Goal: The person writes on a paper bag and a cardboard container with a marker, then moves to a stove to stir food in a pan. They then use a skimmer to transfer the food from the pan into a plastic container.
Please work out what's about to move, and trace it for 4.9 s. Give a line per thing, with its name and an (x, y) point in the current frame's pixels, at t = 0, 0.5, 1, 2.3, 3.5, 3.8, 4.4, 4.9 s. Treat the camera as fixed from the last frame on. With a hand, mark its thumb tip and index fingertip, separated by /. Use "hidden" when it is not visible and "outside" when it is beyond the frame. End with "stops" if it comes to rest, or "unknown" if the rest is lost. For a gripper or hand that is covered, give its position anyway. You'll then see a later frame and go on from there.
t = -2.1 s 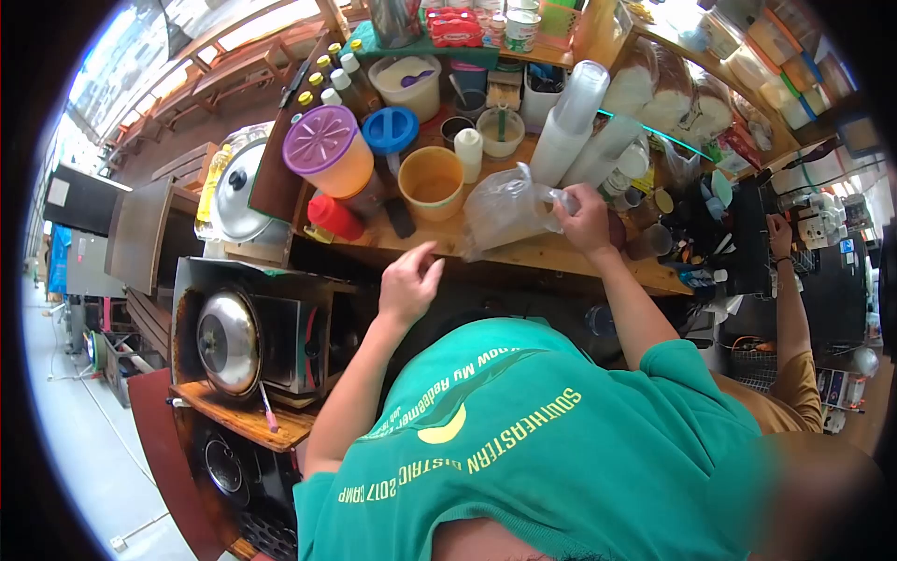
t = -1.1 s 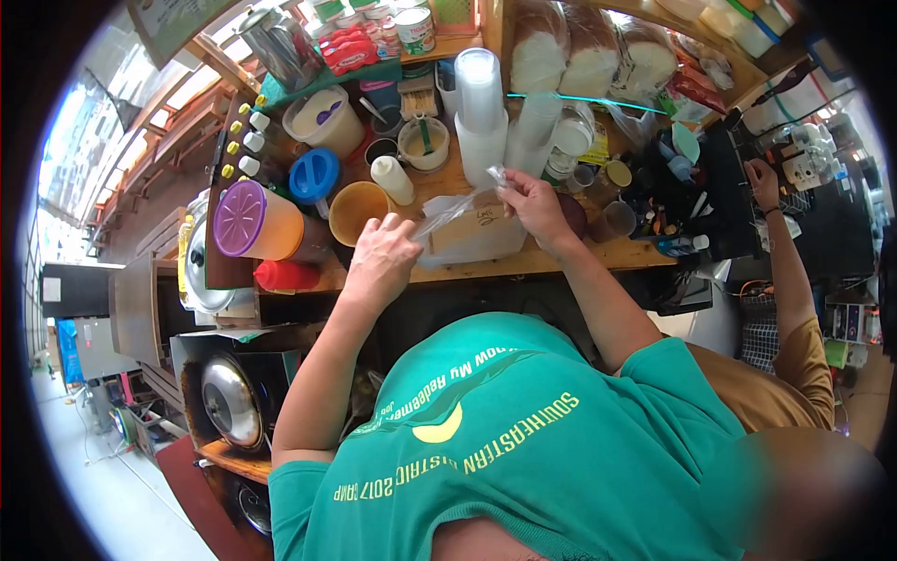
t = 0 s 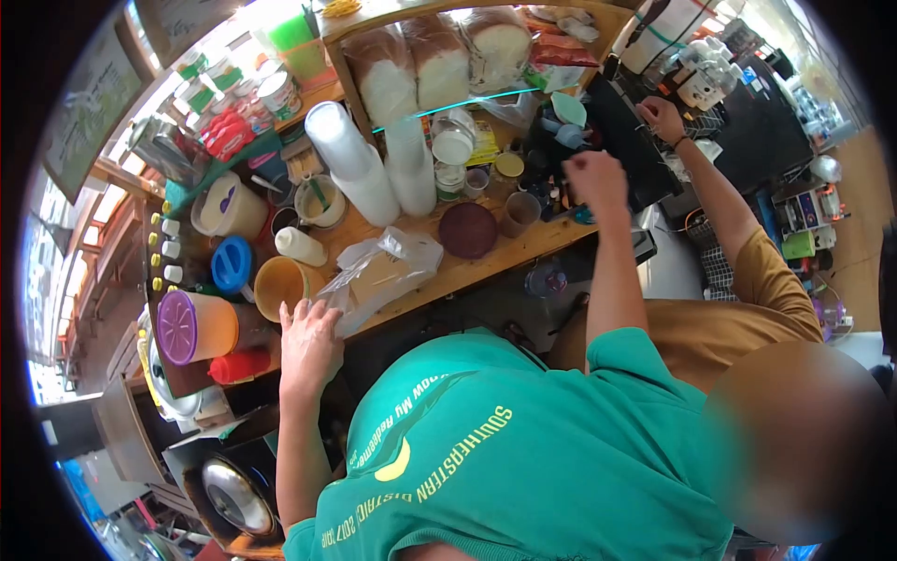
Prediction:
left hand: (334, 334)/(337, 312) (353, 326)/(353, 298) (388, 285)/(374, 255) (364, 239)/(386, 252) (384, 228)/(388, 236) (383, 227)/(382, 237) (388, 230)/(386, 238) (375, 230)/(375, 241)
right hand: (568, 162)/(576, 160) (622, 148)/(627, 148) (365, 267)/(356, 244) (421, 218)/(420, 215) (410, 268)/(421, 234) stops

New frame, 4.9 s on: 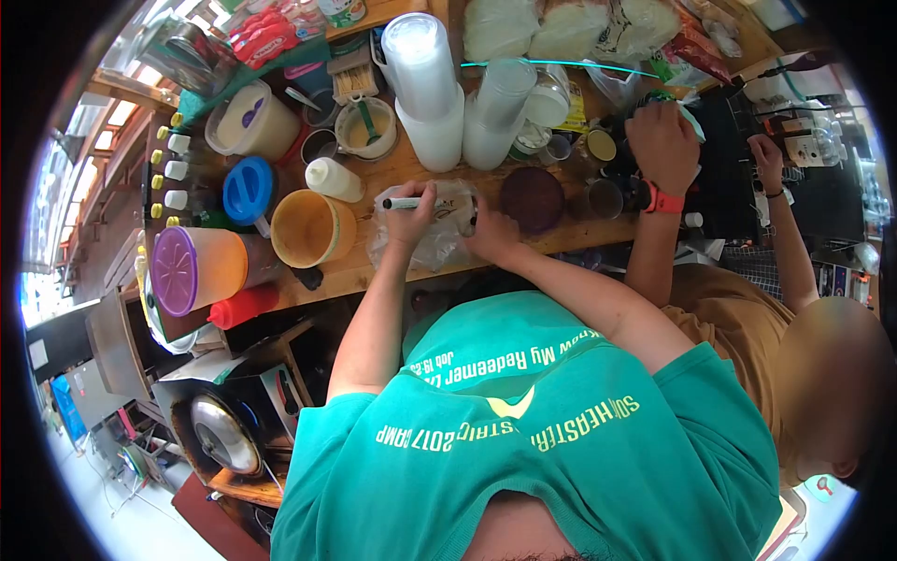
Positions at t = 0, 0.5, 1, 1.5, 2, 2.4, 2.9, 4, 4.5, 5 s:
white marker with black ends: (408, 203) (360, 240) (310, 293) (326, 311) (272, 372) (558, 157) (566, 160) hidden hidden (480, 244)
left hand: (435, 182)/(432, 194) (375, 210)/(385, 225) (321, 260)/(342, 285) (351, 306)/(349, 303) (327, 426)/(368, 321) unknown
right hand: (456, 235)/(478, 195) (451, 230)/(491, 190) (388, 301)/(402, 236) (350, 328)/(359, 254) (305, 389)/(312, 380) (485, 213)/(540, 245) (518, 187)/(536, 220) unknown

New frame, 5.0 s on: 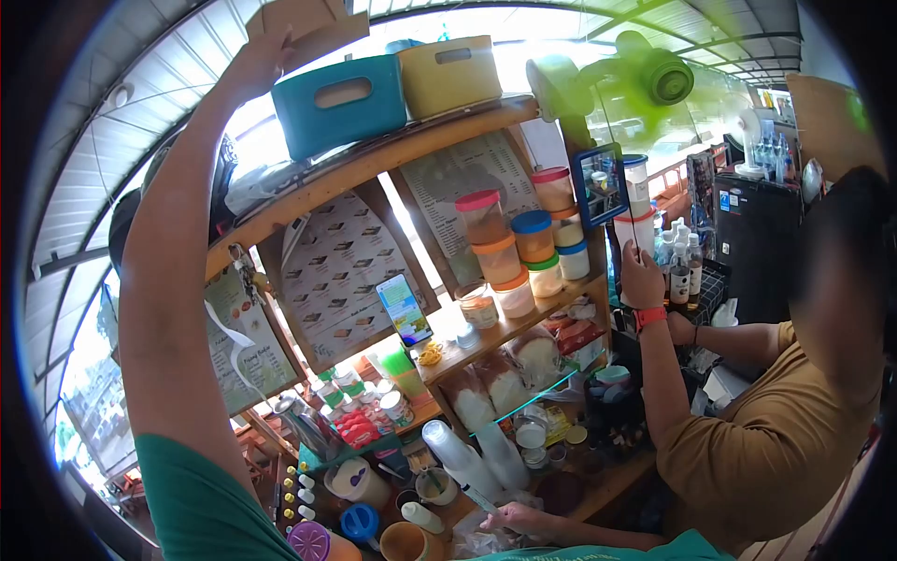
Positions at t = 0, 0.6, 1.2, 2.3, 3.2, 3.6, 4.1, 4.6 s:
white marker with black ends: (482, 503) (493, 447) (457, 534) (405, 542) (394, 559) (374, 560) (179, 337) (441, 3)
brown cardboard food container: (311, 25) (344, 390) outside outside outside outside outside (625, 475)
left hand: (291, 45)/(289, 37) (324, 500)/(335, 495) outside outside (390, 559)/(394, 545) (381, 558)/(388, 557) (216, 303)/(232, 273) (434, 9)/(435, 5)
right hand: (479, 520)/(494, 528) (488, 454)/(469, 463) outside/(434, 554) outside outside outside outside/(504, 543) (658, 484)/(646, 468)

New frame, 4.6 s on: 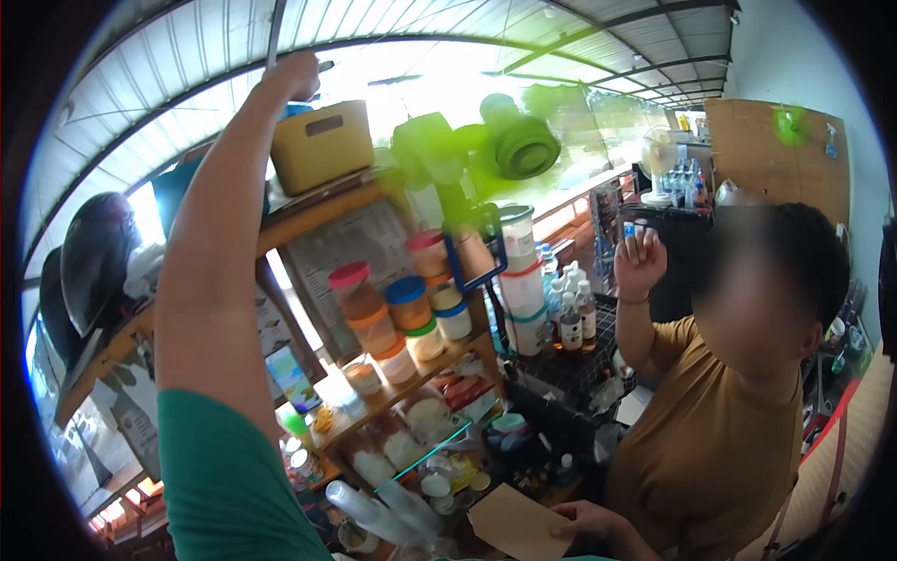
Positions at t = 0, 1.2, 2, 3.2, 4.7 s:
white marker with black ends: (317, 67) hidden (503, 444) outside hidden
brown cardboard food container: (520, 525) (542, 526) outside outside outside
clear bluish plastic packet: (296, 109) (269, 41) (487, 515) outside outside
left hand: (308, 75)/(312, 69) outside (527, 486)/(538, 438) outside unknown
right hand: (553, 532)/(543, 516) (569, 538)/(562, 524) outside outside outside

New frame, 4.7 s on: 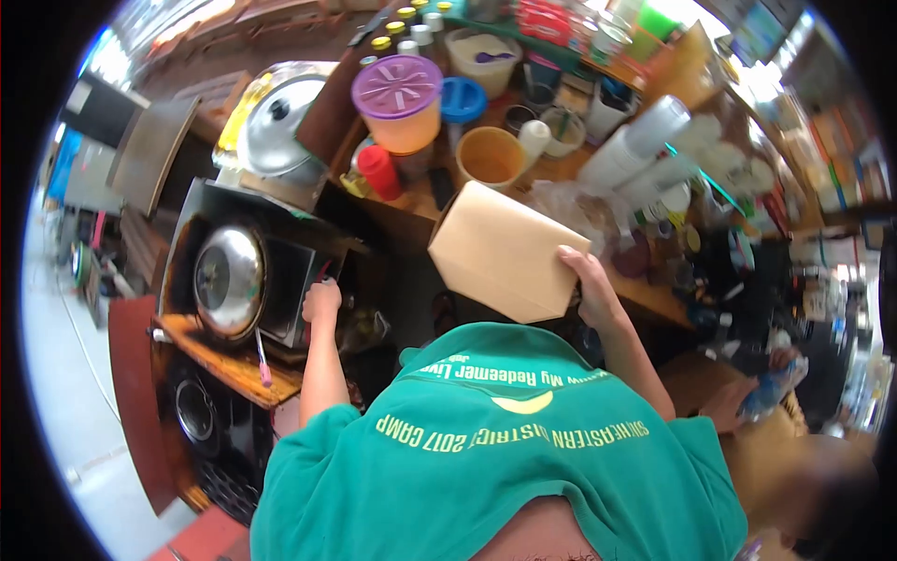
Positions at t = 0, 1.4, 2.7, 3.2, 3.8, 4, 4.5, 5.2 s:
white marker with black ends: hidden (445, 250) (460, 258) (466, 252) (475, 259) (474, 260) (392, 272) (259, 500)
brown cardboard food container: (505, 252) (501, 324) (496, 322) (495, 320) (502, 321) (499, 321) (433, 340) (310, 508)
left hand: (326, 276)/(321, 286) (503, 238)/(493, 257) (515, 250)/(507, 259) (522, 251)/(514, 260) (529, 257)/(520, 263) (530, 257)/(521, 264) (454, 261)/(436, 266) (261, 478)/(268, 482)
right hand: (565, 246)/(549, 248) (544, 305)/(522, 271) (541, 303)/(518, 273) (541, 299)/(518, 273) (547, 300)/(522, 276) (545, 299)/(521, 276) (470, 307)/(446, 282) (300, 487)/(285, 474)

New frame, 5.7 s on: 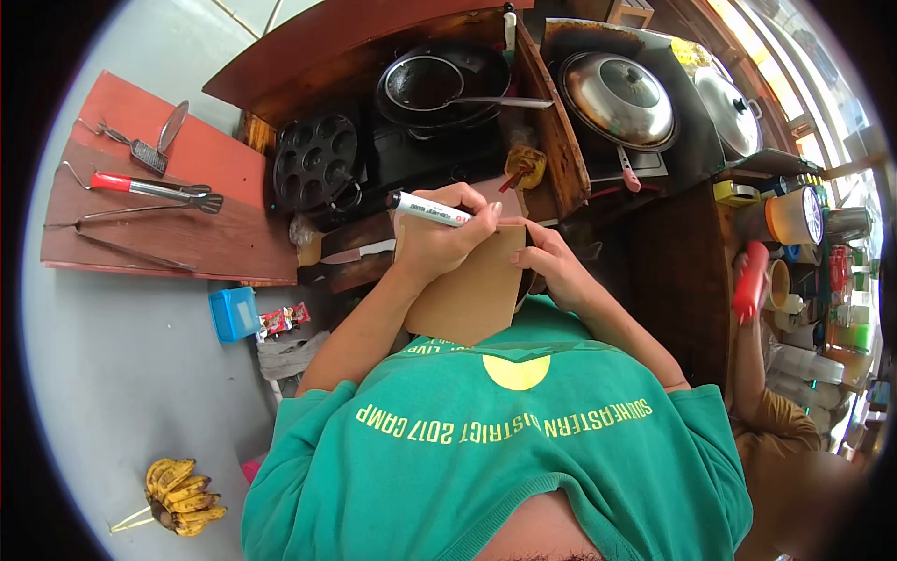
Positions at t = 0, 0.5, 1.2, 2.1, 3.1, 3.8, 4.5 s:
white marker with black ends: (437, 212) (423, 196) (458, 176) (451, 182) (474, 175) (477, 154) (518, 185)
brown cardboard food container: (469, 285) (450, 264) (473, 245) (492, 238) (498, 228) (512, 227) (632, 70)
left hand: (492, 205)/(484, 215) (478, 192)/(467, 199) (519, 182)/(506, 183) (503, 178)/(493, 187) (525, 184)/(513, 182) (534, 160)/(518, 165) (559, 173)/(554, 164)
right hand: (517, 252)/(489, 223) (494, 229)/(473, 208) (520, 214)/(500, 199) (540, 213)/(517, 196) (548, 203)/(522, 188) (559, 206)/(537, 188) (651, 118)/(636, 125)

